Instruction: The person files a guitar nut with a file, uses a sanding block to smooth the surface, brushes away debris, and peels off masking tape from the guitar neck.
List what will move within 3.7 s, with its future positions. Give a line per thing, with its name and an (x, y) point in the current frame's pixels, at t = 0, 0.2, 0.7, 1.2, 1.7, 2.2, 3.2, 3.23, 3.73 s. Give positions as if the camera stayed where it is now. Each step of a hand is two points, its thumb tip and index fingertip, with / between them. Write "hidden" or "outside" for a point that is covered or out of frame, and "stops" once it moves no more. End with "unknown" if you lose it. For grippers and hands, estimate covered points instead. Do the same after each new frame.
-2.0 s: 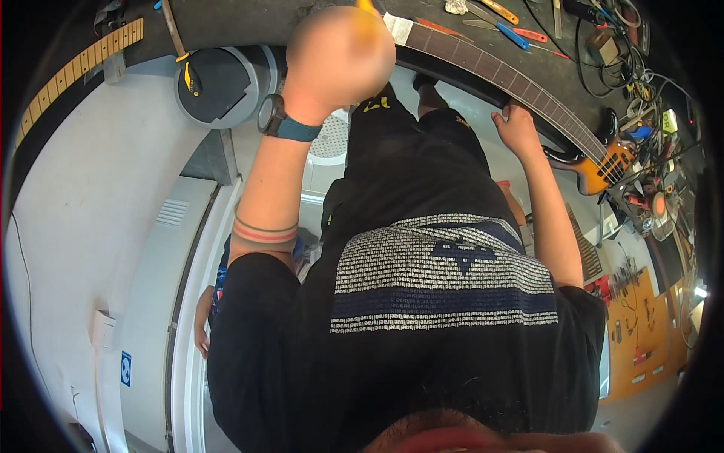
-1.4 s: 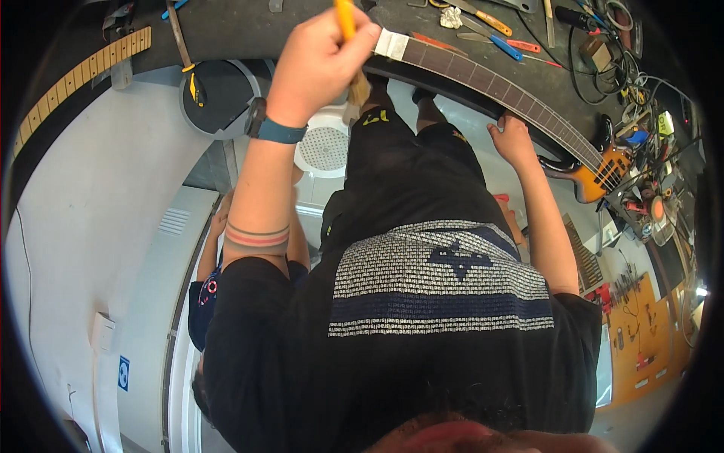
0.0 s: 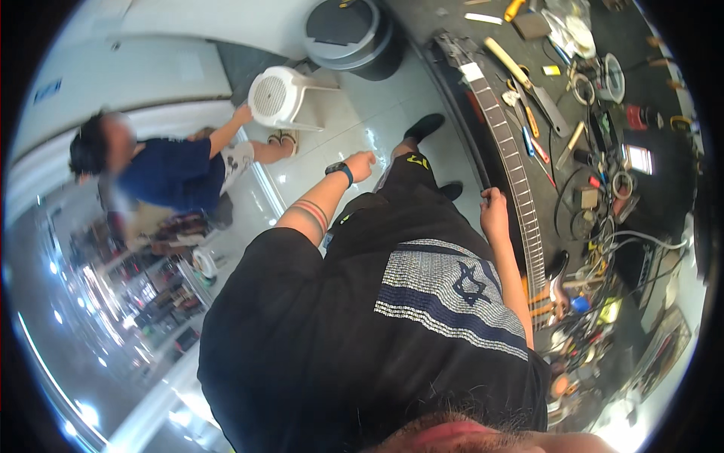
left hand: (370, 165)/(374, 158) (357, 195)/(357, 186) (358, 182)/(357, 181) (397, 127)/(398, 122) (469, 170)/(475, 167) (408, 125)/(413, 120) (477, 74)/(480, 73) (479, 91)/(483, 89) (480, 123)/(490, 122)
right hand: (484, 203)/(487, 194) (484, 198)/(488, 189) (483, 182)/(486, 174) (472, 189)/(476, 182) (447, 258)/(447, 257) (526, 137)/(529, 136) (464, 148)/(468, 145) (468, 132)/(472, 129) (490, 131)/(483, 132)

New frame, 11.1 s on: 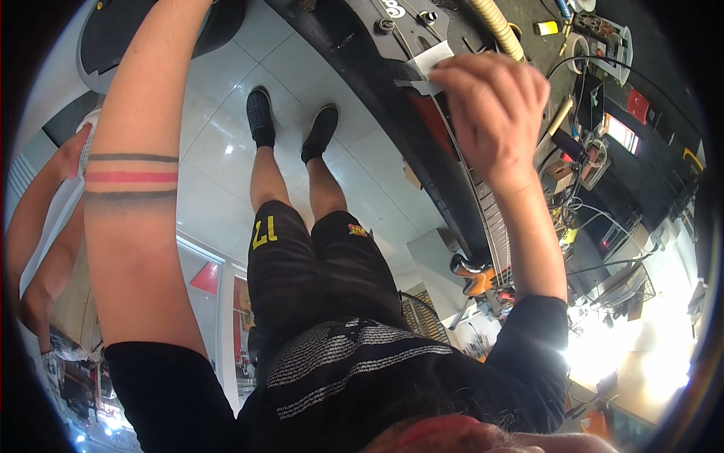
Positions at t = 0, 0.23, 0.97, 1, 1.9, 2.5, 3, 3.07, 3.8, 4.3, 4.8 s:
right hand: (463, 81)/(451, 68) (533, 80)/(532, 74) (472, 311)/(467, 309) (468, 329)/(462, 327) outside outside (212, 281)/(209, 270) (221, 235)/(218, 225) (240, 306)/(234, 296) (356, 378)/(357, 369) (271, 338)/(267, 333)

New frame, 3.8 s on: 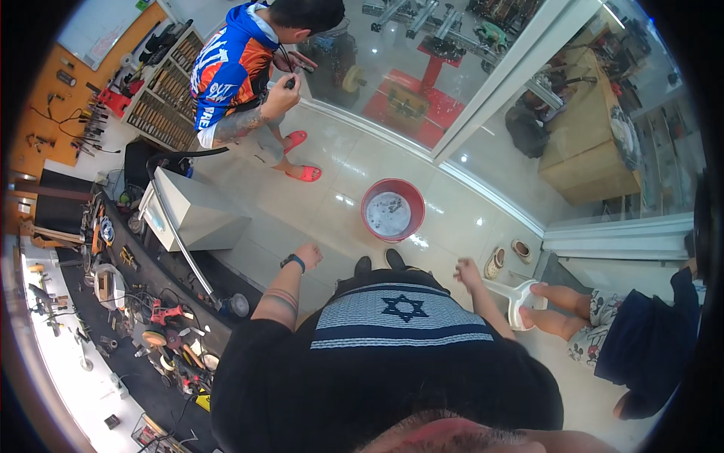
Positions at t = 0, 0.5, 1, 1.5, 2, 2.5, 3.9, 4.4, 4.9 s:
small grey sandpaper piece: hidden hidden hidden hidden hidden hidden outside outside (434, 436)
left hand: (320, 256)/(319, 257) (303, 314)/(303, 316) (313, 314)/(311, 314) (313, 281)/(312, 281) (320, 285)/(319, 287) (334, 365)/(330, 360) outside outside (438, 436)/(437, 436)
right hand: (456, 265)/(457, 261) (318, 177)/(320, 193) (425, 200)/(429, 208) (503, 298)/(499, 300) (451, 223)/(448, 227) (378, 161)/(382, 160) outside outside (431, 436)/(428, 437)

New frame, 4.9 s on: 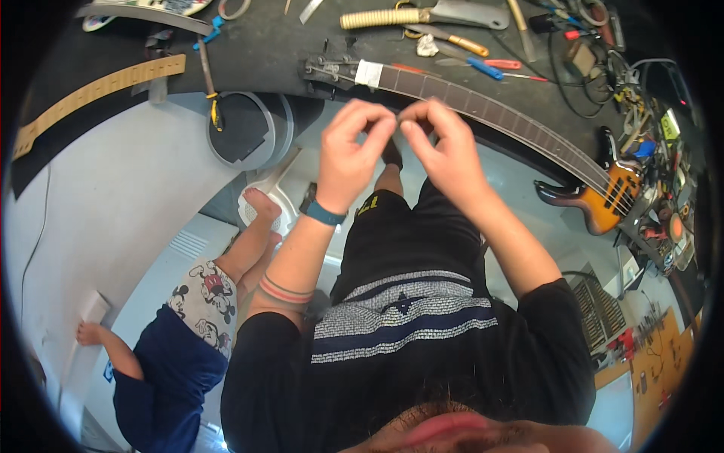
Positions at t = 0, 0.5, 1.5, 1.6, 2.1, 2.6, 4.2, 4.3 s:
small grey sandpaper piece: (397, 119) (372, 85) (369, 78) (374, 63) (373, 82) (374, 74) (372, 78) (371, 80)
left hand: (389, 122)/(388, 117) (370, 87)/(367, 84) (369, 80)/(367, 77) (372, 73)/(369, 70) (372, 82)/(369, 82) (372, 80)/(370, 76) (371, 80)/(368, 81) (371, 85)/(367, 86)
right hand: (409, 126)/(412, 114) (405, 99)/(403, 66) (404, 100)/(402, 68) unknown

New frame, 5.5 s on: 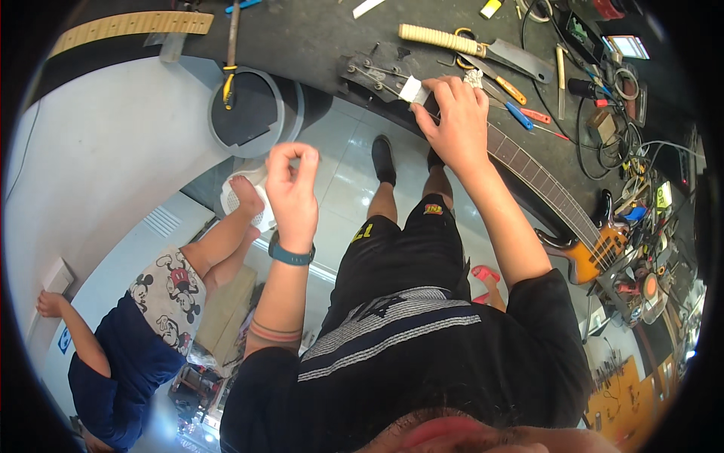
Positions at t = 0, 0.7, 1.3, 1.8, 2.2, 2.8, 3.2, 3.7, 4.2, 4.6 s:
left hand: (313, 152)/(311, 156) (298, 145)/(301, 144) (511, 301)/(509, 301) (547, 344)/(549, 344) (505, 319)/(507, 315) (351, 253)/(348, 249) (416, 254)/(412, 247) (496, 276)/(496, 269) (528, 279)/(530, 276) (551, 247)/(552, 244)
right hand: (419, 107)/(429, 85) (404, 191)/(406, 180) (482, 267)/(480, 263) (432, 291)/(434, 288) (504, 268)/(504, 262) (435, 236)/(435, 216) (573, 311)/(567, 304) (534, 447)/(536, 441) (530, 301)/(525, 302) (472, 267)/(471, 262)

